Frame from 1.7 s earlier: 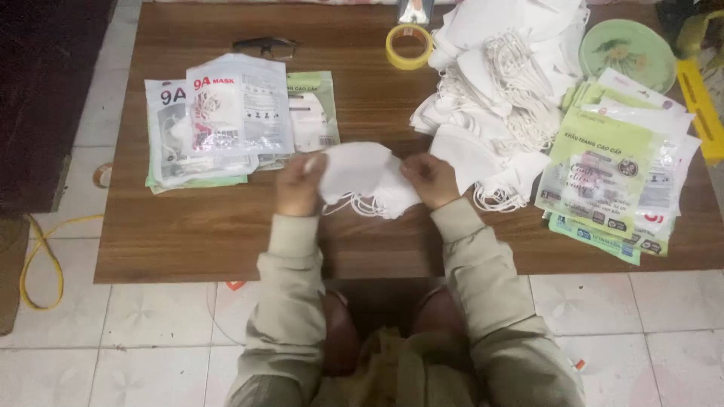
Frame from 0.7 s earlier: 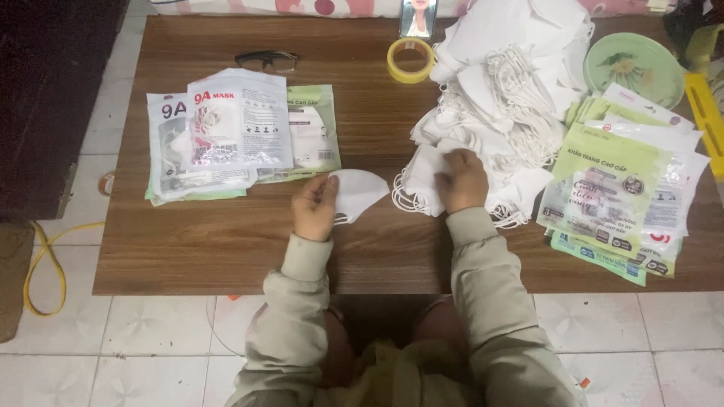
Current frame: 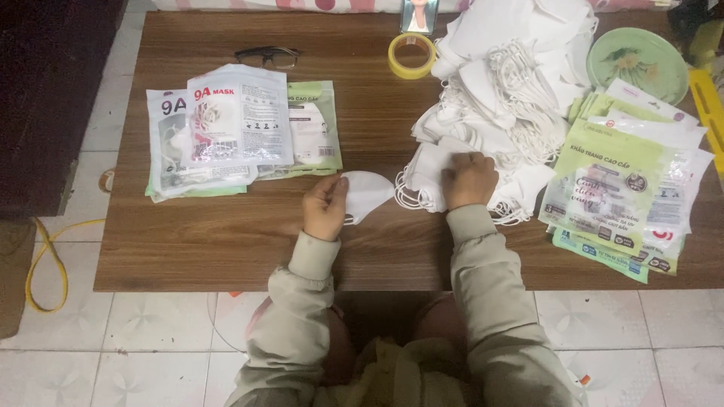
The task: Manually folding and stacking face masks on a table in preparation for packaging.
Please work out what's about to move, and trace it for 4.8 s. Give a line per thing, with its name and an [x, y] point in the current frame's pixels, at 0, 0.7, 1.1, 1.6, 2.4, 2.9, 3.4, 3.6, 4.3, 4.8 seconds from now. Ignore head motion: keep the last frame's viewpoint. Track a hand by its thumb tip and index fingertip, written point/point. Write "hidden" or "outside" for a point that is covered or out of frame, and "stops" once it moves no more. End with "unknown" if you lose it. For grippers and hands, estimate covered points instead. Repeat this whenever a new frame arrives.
stack of white face masks: [363, 193] [353, 184] [375, 210] [373, 203] [363, 192] [361, 191] [379, 208] [382, 208] [373, 198] [367, 195]
white folded face mask: hidden [399, 200] [382, 212] hidden hidden hidden hidden hidden hidden hidden
white folded face mask: hidden hidden hidden hidden hidden [430, 175] [391, 210] [387, 210] hidden hidden
left hand: [344, 179]/[349, 176] [341, 177]/[342, 173] [358, 187]/[363, 186] [358, 186]/[361, 182] [345, 179]/[349, 176] [344, 179]/[345, 176] [361, 184]/[364, 180] [361, 186]/[364, 182] [355, 183]/[356, 179] [353, 183]/[353, 179]
right hand: [448, 171]/[456, 160] [406, 188]/[414, 168] [387, 194]/[392, 188] [414, 175]/[417, 169] [449, 171]/[452, 162] [450, 161]/[452, 158] [398, 187]/[402, 182] [394, 189]/[398, 185] [447, 184]/[456, 162] [448, 166]/[454, 159]

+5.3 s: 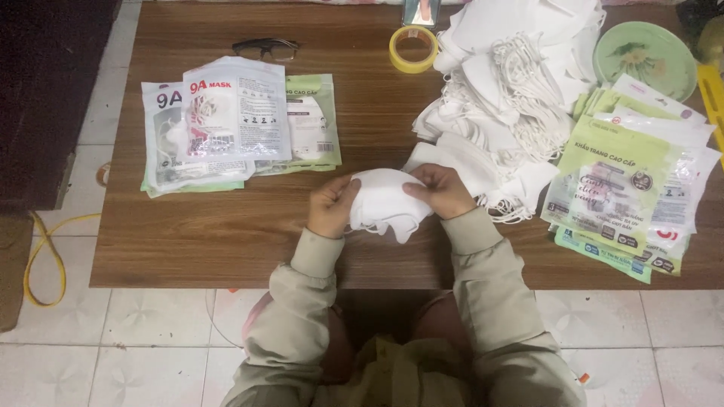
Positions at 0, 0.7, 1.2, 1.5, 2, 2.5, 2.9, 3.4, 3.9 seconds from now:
stack of white face masks: [382, 201] [377, 204] [378, 202] [374, 196] [360, 187] [377, 206] [366, 194] [366, 192] [358, 187]
white folded face mask: hidden hidden hidden hidden [418, 167] [384, 208] hidden hidden hidden
left hand: [358, 179]/[361, 175] [361, 182]/[364, 174] [357, 188]/[369, 181] [350, 186]/[364, 177] [349, 179]/[354, 169] [364, 182]/[365, 181] [349, 177]/[350, 176] [348, 176]/[351, 175] [341, 172]/[344, 170]
right hand: [401, 185]/[405, 180] [378, 196]/[383, 173] [428, 171]/[435, 161] [445, 180]/[452, 166] [434, 169]/[442, 161] [388, 201]/[392, 178] [441, 178]/[447, 162] [439, 184]/[446, 163] [432, 177]/[437, 168]

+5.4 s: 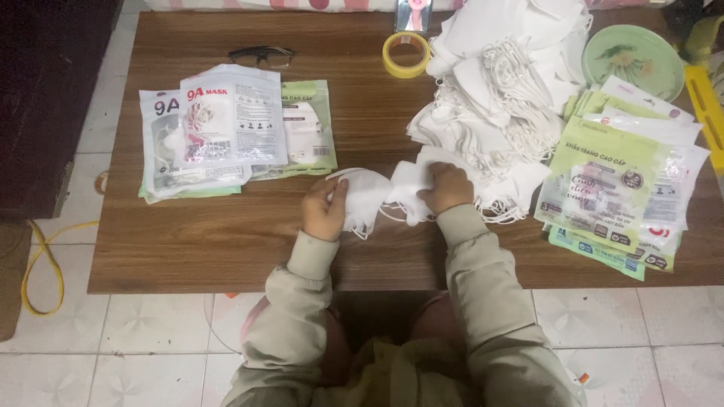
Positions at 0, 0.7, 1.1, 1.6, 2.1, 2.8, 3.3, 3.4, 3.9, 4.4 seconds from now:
stack of white face masks: [362, 198] [361, 197] [358, 196] [375, 207] [374, 211] [360, 196] [359, 199] [373, 206] [372, 204] [362, 196]
white folded face mask: hidden [408, 189] [412, 186] [383, 206] [378, 212] hidden hidden hidden hidden hidden
white folded face mask: hidden hidden hidden hidden hidden [405, 191] [395, 202] [383, 206] hidden hidden
left hand: [343, 179]/[346, 178] [340, 180]/[345, 179] [341, 179]/[343, 178] [349, 181]/[356, 181] [363, 186]/[365, 186] [343, 179]/[344, 175] [343, 175]/[345, 175] [353, 181]/[355, 181] [353, 182]/[351, 179] [342, 179]/[342, 176]
right hand: [422, 191]/[432, 168] [422, 192]/[427, 166] [431, 173]/[434, 163] [391, 193]/[396, 188] [380, 198]/[384, 194] [423, 187]/[426, 171] [397, 182]/[402, 174] [391, 188]/[397, 181] [395, 184]/[402, 176] [429, 194]/[437, 174]

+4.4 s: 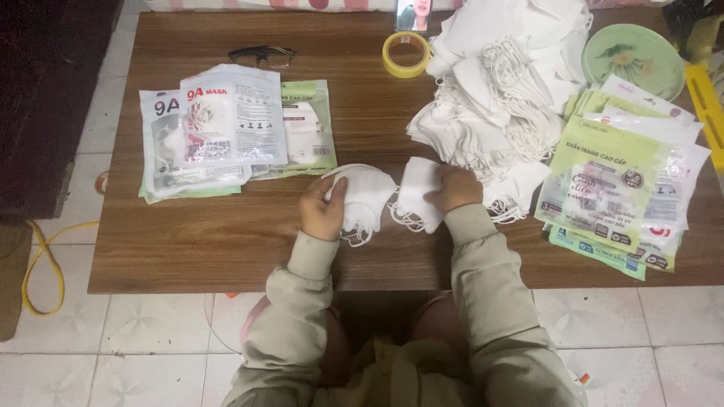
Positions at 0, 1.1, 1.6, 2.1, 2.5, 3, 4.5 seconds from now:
stack of white face masks: [363, 198] [377, 213] [373, 207] [369, 202] [356, 195] [380, 210] [378, 209]
left hand: [343, 181]/[343, 177] [357, 182]/[364, 184] [351, 193]/[359, 176] [354, 194]/[362, 187] [345, 186]/[347, 178] [362, 185]/[371, 192] [362, 185]/[367, 185]
right hand: [430, 196]/[438, 175] [384, 204]/[388, 194] [428, 187]/[435, 172] [417, 194]/[425, 178] [432, 166]/[439, 155] [401, 193]/[398, 173] [408, 190]/[409, 176]

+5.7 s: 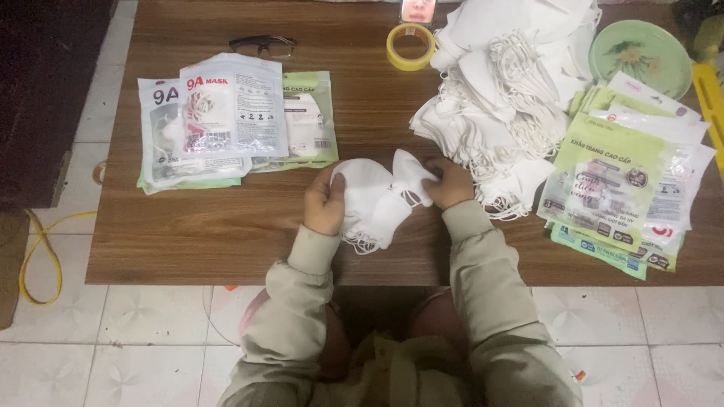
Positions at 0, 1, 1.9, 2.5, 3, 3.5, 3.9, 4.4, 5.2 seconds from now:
stack of white face masks: [364, 200] [337, 174] [350, 178] [317, 159] [352, 182] [357, 184] [383, 208] stops
bunch of white face masks: hidden [373, 220] [373, 220] [363, 220] [423, 176] [429, 172] stops
left hand: [335, 175]/[344, 165] [315, 170]/[316, 156] [324, 171]/[321, 155] [302, 168]/[286, 150] [336, 177]/[333, 159] [345, 174]/[344, 163] [374, 187]/[375, 183] [367, 179]/[376, 186] [365, 180]/[368, 184]
right hand: [424, 178]/[429, 162] [425, 164]/[428, 145] [379, 187]/[383, 161] [361, 223]/[370, 188] [434, 179]/[451, 152] [448, 160]/[457, 153] [399, 186]/[405, 176] [395, 192]/[398, 183] [388, 192]/[392, 177]

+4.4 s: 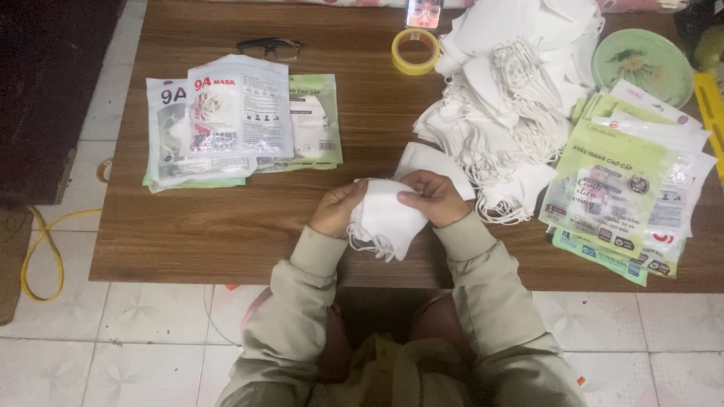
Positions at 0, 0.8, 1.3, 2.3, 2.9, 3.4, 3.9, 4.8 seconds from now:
stack of white face masks: [385, 215] [383, 213] [370, 192] [374, 195] [350, 189] [372, 194] [370, 192] [380, 211]
left hand: [368, 181]/[378, 188] [367, 183]/[370, 186] [342, 172]/[348, 172] [336, 167]/[355, 171] [329, 170]/[335, 172] [351, 172]/[353, 175] [344, 178]/[343, 162] [375, 185]/[372, 182]
right hand: [396, 195]/[399, 186] [389, 194]/[393, 180] [402, 186]/[413, 170] [407, 179]/[409, 171] [432, 168]/[434, 161] [416, 180]/[417, 174] [433, 185]/[450, 160] [391, 193]/[396, 184]

